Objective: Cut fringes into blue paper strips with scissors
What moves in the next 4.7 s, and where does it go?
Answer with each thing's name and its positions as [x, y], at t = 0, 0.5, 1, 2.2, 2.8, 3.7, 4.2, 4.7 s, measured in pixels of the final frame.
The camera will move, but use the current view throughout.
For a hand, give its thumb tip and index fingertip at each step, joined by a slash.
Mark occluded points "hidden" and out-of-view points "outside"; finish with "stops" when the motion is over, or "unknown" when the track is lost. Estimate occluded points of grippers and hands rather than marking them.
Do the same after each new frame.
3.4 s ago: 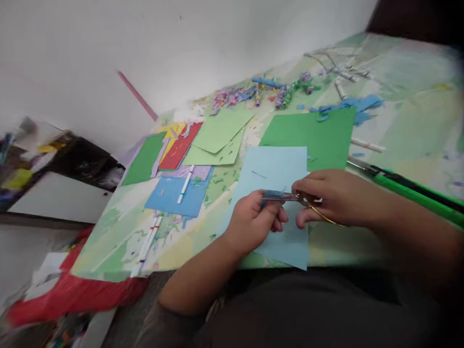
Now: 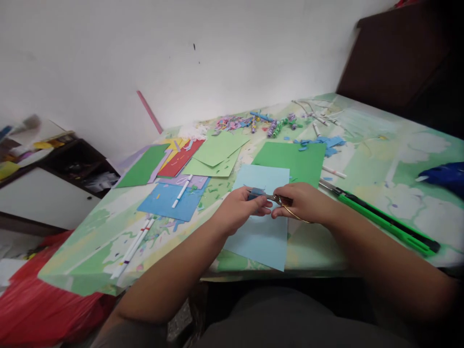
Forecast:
left hand: [269, 197]/[267, 198] [263, 197]/[262, 201] [262, 196]/[258, 205] [263, 204]/[261, 213] [262, 202]/[262, 214] [260, 199]/[258, 207] [259, 204]/[258, 211] [257, 206]/[258, 212]
right hand: [270, 216]/[283, 208] [270, 214]/[281, 209] [267, 216]/[268, 208] [268, 224]/[278, 212] [267, 227]/[269, 211] [268, 222]/[277, 210] [266, 224]/[272, 214] [268, 229]/[275, 216]

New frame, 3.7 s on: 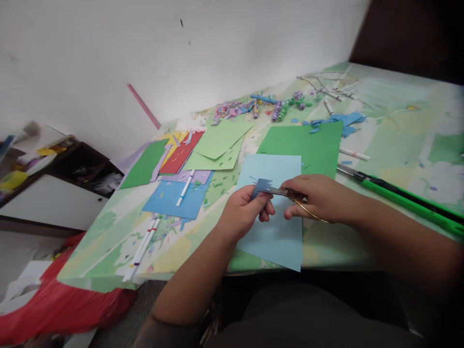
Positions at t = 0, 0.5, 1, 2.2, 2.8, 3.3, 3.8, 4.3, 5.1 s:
blue fringed paper strip: [262, 188] [262, 190] [262, 193] [261, 192] [263, 196] [265, 194] [267, 195] [259, 188] [266, 194]
left hand: [270, 192]/[269, 202] [269, 198]/[269, 206] [268, 201]/[269, 208] [269, 198]/[268, 212] [272, 203]/[270, 209] [272, 200]/[271, 211] [275, 200]/[272, 210] [268, 195]/[268, 207] [269, 202]/[270, 218]
right hand: [281, 217]/[289, 202] [279, 220]/[284, 207] [282, 225]/[287, 210] [284, 226]/[285, 210] [285, 227]/[291, 210] [281, 227]/[280, 208] [282, 228]/[288, 208] [280, 220]/[289, 206] [278, 225]/[289, 210]

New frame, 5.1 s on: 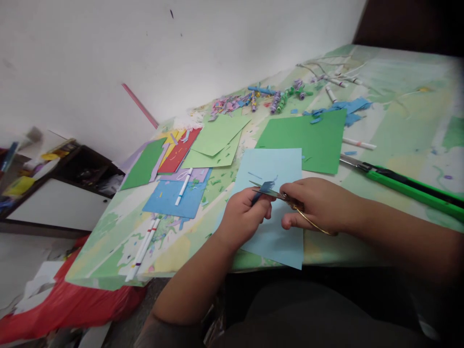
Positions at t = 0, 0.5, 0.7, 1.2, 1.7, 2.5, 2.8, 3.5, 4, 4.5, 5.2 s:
left hand: [267, 199]/[268, 215] [266, 190]/[266, 206] [267, 193]/[266, 207] [270, 194]/[271, 206] [263, 192]/[266, 201] [268, 194]/[269, 205] [266, 192]/[267, 200] [263, 194]/[264, 206] [266, 192]/[261, 213] [262, 191]/[257, 210] [264, 193]/[260, 214]
right hand: [277, 222]/[289, 206] [279, 221]/[290, 201] [278, 225]/[289, 207] [278, 223]/[295, 207] [279, 219]/[292, 202] [278, 223]/[289, 206] [278, 214]/[293, 203] [275, 221]/[281, 209] [273, 217]/[279, 209] stops

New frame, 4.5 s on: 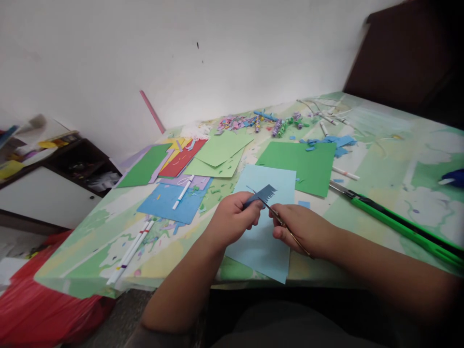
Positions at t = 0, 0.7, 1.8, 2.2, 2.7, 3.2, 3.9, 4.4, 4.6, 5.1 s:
gold-handled scissors: [276, 217] [277, 216] [283, 214] stops
blue fringed paper strip: [263, 195] [266, 196] [267, 202] [265, 203] [268, 205] [266, 202] [268, 204] [261, 199] [265, 202] [267, 203]
left hand: [260, 203]/[254, 220] [262, 205]/[257, 224] [271, 210]/[271, 221] [267, 209]/[268, 223] [269, 212]/[267, 229] [269, 208]/[268, 225] [270, 210]/[269, 229] [266, 209]/[267, 221] [267, 211]/[268, 225] [269, 216]/[269, 223]
right hand: [267, 231]/[271, 224] [267, 233]/[273, 226] [271, 234]/[278, 219] [271, 236]/[280, 221] [272, 237]/[283, 222] [275, 235]/[276, 213] [275, 238]/[282, 221] [275, 234]/[277, 214] [275, 236]/[277, 217] [276, 241]/[282, 220]

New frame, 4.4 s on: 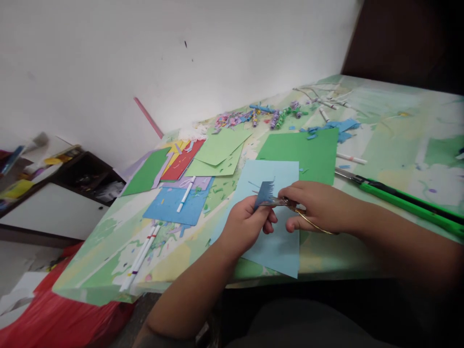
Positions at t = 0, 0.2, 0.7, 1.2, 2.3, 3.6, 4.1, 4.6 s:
blue fringed paper strip: [265, 193] [269, 196] [271, 197] [269, 195] [271, 198] [271, 201] stops
left hand: [271, 203]/[273, 216] [272, 205]/[274, 220] [275, 210]/[276, 217] [272, 205]/[274, 217] [275, 208]/[278, 224] [274, 208]/[275, 224] [272, 210]/[273, 230] [278, 209]/[281, 221]
right hand: [282, 227]/[283, 208] [282, 230]/[283, 211] [284, 235]/[288, 213] [283, 229]/[290, 210] [290, 240]/[295, 216] [295, 244]/[282, 211] [289, 242]/[286, 213] [291, 237]/[294, 213]

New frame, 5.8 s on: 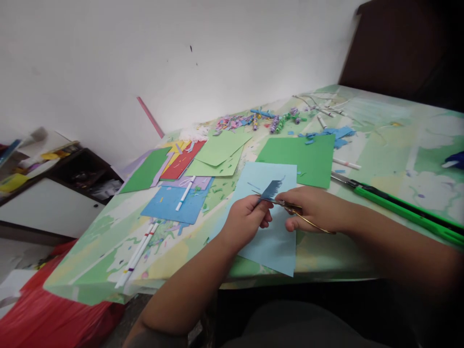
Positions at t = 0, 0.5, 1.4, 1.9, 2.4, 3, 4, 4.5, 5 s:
right hand: [280, 228]/[280, 213] [280, 227]/[288, 213] [279, 226]/[287, 211] [280, 225]/[284, 209] [281, 228]/[289, 210] [281, 225]/[293, 209] [285, 231]/[286, 211] [284, 231]/[291, 213] [285, 232]/[290, 211]

